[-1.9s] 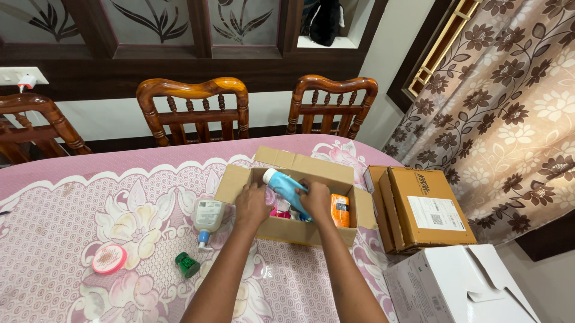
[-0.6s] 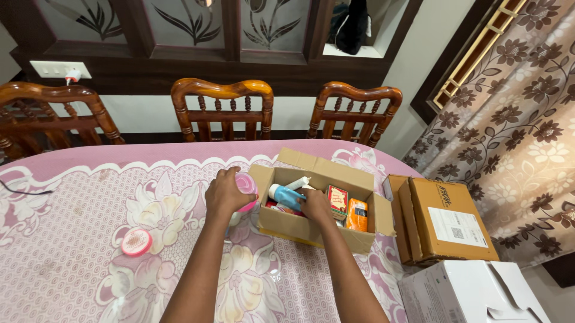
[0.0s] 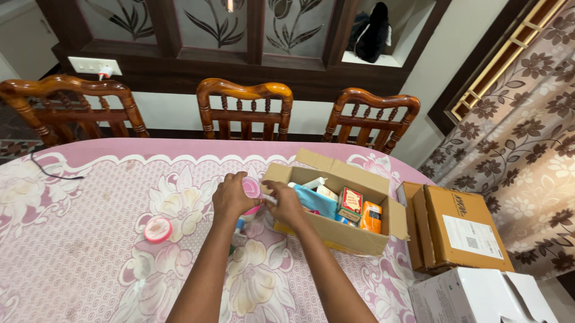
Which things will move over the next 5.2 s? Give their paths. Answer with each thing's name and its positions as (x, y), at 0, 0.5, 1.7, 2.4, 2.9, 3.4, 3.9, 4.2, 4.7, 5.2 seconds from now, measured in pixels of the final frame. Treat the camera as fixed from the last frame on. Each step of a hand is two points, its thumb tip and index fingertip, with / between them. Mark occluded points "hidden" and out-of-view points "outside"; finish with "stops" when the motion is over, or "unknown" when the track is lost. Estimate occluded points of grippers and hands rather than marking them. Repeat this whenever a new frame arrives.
blue tube with white cap: (314, 201) (314, 201) (320, 200) (312, 200) (316, 184) (313, 179) (318, 176) (319, 175) (329, 185) (330, 195)
translucent pink round container: (251, 193) (220, 211) (210, 219) stops
slim white tube: (314, 184) (314, 184) (314, 184) (314, 184) (314, 184) (314, 184) (324, 188) (334, 184) (350, 176) (340, 180)
left hand: (261, 204)/(244, 174) (223, 222)/(210, 195) (269, 187)/(266, 170) (298, 198)/(300, 179) (311, 189)/(289, 157) (304, 182)/(307, 152) (312, 178)/(317, 150) (313, 180)/(319, 152) (322, 188)/(335, 164) (326, 202)/(330, 186)
right hand: (265, 204)/(264, 183) (220, 231)/(220, 197) (293, 183)/(293, 174) (322, 197)/(322, 193) (329, 188)/(325, 188) (311, 195)/(312, 194) (327, 192)/(326, 181) (319, 186)/(323, 175) (348, 177)/(351, 176) (358, 183)/(363, 184)

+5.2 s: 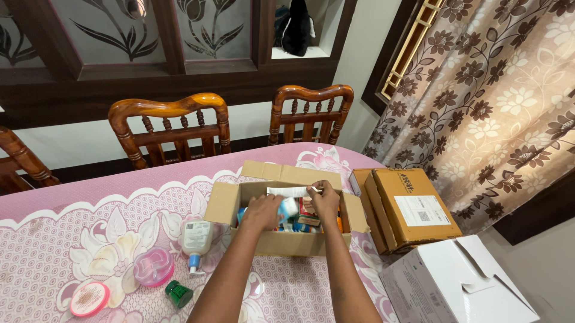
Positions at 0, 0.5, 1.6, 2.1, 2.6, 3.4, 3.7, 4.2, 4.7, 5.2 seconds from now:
blue tube with white cap: (282, 210) (279, 218) (272, 218) (257, 225) stops
slim white tube: (289, 191) (273, 194) stops
small pink jar with pale lid: (90, 299) (90, 299) (90, 299) (90, 299) (90, 299) (89, 297) (90, 297) (90, 296) (90, 301) (110, 303)
left hand: (281, 217)/(281, 199) (276, 231)/(283, 208) (275, 222)/(265, 200) (268, 215)/(264, 196) (195, 234)/(187, 215) (97, 320)/(75, 301) outside/(62, 315) outside/(46, 315) outside/(50, 317) outside/(88, 308)
right hand: (309, 188)/(314, 188) (295, 193)/(300, 190) (280, 211)/(283, 197) (279, 211)/(281, 197) (258, 212)/(260, 198) (133, 286)/(125, 280) (110, 309)/(99, 304) (99, 314)/(82, 296) (83, 320)/(73, 291) outside/(90, 298)

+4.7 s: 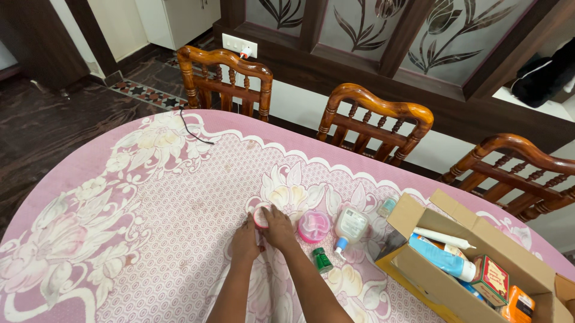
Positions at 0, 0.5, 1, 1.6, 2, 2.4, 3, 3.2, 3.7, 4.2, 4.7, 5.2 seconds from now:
small pink jar with pale lid: (261, 217) (271, 229) (320, 218) (430, 238) (434, 235) (431, 233) (470, 249) (449, 239) (427, 228) (425, 230) (421, 231) (416, 231)
left hand: (265, 250)/(247, 213) (263, 244)/(264, 222) (312, 219)/(310, 208) (421, 244)/(417, 226) (419, 236)/(421, 220) (420, 234)/(424, 217) (460, 251)/(460, 232) (442, 240)/(443, 222) (430, 232)/(433, 215) (421, 226)/(427, 214) (402, 220)/(407, 209) (412, 241)/(410, 217)
right hand: (260, 229)/(264, 206) (271, 245)/(275, 219) (320, 238)/(331, 212) (445, 246)/(444, 235) (434, 255)/(454, 236) (428, 250)/(445, 237) (470, 263)/(487, 252) (446, 253)/(466, 243) (419, 237)/(437, 233) (414, 242)/(436, 235) (415, 243)/(435, 228) (411, 243)/(426, 236)

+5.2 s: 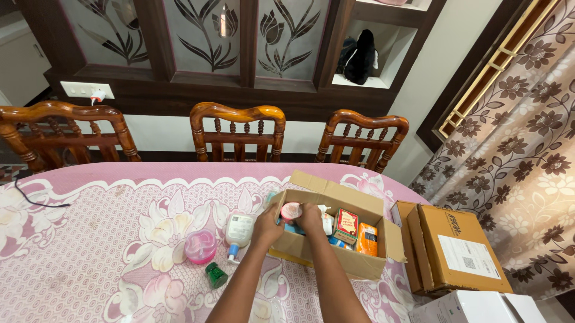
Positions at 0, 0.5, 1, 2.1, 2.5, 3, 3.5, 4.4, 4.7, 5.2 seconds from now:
small dark green bottle: (216, 275) (216, 275) (216, 275) (213, 266) (248, 215) (294, 215) (287, 217) (285, 219) stops
left hand: (283, 221)/(276, 202) (283, 221)/(275, 204) (236, 217)/(229, 205) (207, 246)/(201, 236) (237, 210)/(236, 201) (284, 222)/(280, 205) (282, 225)/(280, 207) stops
right hand: (291, 223)/(300, 211) (290, 221)/(300, 204) (268, 207)/(272, 192) (215, 273)/(215, 252) (244, 221)/(250, 197) (289, 221)/(296, 207) (286, 223)/(288, 211) (288, 217)/(290, 210) (288, 221)/(289, 216) (294, 214)/(293, 209)

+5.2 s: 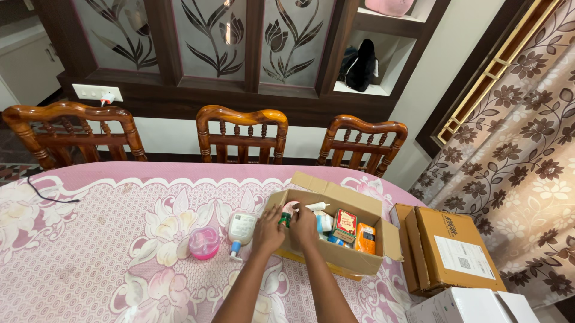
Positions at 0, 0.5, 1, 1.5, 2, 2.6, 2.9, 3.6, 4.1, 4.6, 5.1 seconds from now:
small clear teal bottle: (273, 199) (273, 199) (273, 199) (273, 199) (275, 195) (268, 202) (253, 196) (232, 208) (285, 199) (305, 213) (301, 216)
left hand: (281, 223)/(280, 205) (242, 222)/(237, 204) (231, 228)/(227, 210) (241, 228)/(241, 210) (245, 228)/(242, 217) (246, 231)/(243, 217) (239, 231)/(241, 217) (227, 195)/(223, 190) (281, 199)/(274, 186) (295, 220)/(294, 207) (294, 224)/(295, 208)
right hand: (296, 213)/(295, 208) (256, 215)/(255, 208) (244, 220)/(245, 210) (254, 211)/(263, 197) (259, 201)/(269, 186) (262, 203)/(272, 189) (250, 204)/(256, 186) (227, 217)/(231, 197) (280, 208)/(295, 184) (299, 221)/(310, 203) (294, 225)/(309, 205)

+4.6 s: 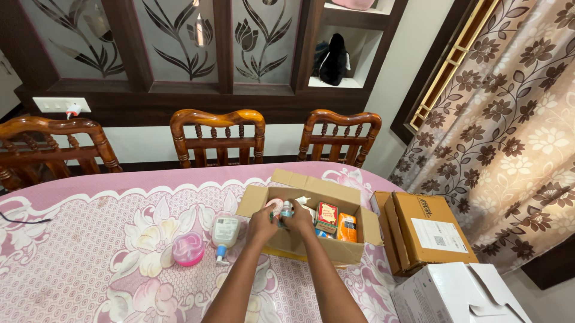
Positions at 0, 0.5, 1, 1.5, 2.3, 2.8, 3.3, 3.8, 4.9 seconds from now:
white pump bottle with blue collar: (226, 232) (226, 232) (226, 232) (226, 232) (226, 232) (222, 228) (220, 231) (213, 233) (286, 197)
left hand: (276, 217)/(274, 204) (275, 221)/(275, 206) (274, 221)/(274, 207) (270, 223)/(275, 207) (204, 246)/(200, 229) (202, 256)/(198, 239) (202, 256)/(199, 240) (205, 238)/(185, 225) (278, 199)/(271, 194)
right hand: (281, 218)/(290, 200) (276, 222)/(289, 202) (279, 220)/(292, 204) (277, 216)/(291, 198) (223, 233)/(219, 227) (213, 255)/(224, 238) (220, 257)/(229, 235) (220, 226)/(226, 224) (316, 202)/(318, 196)

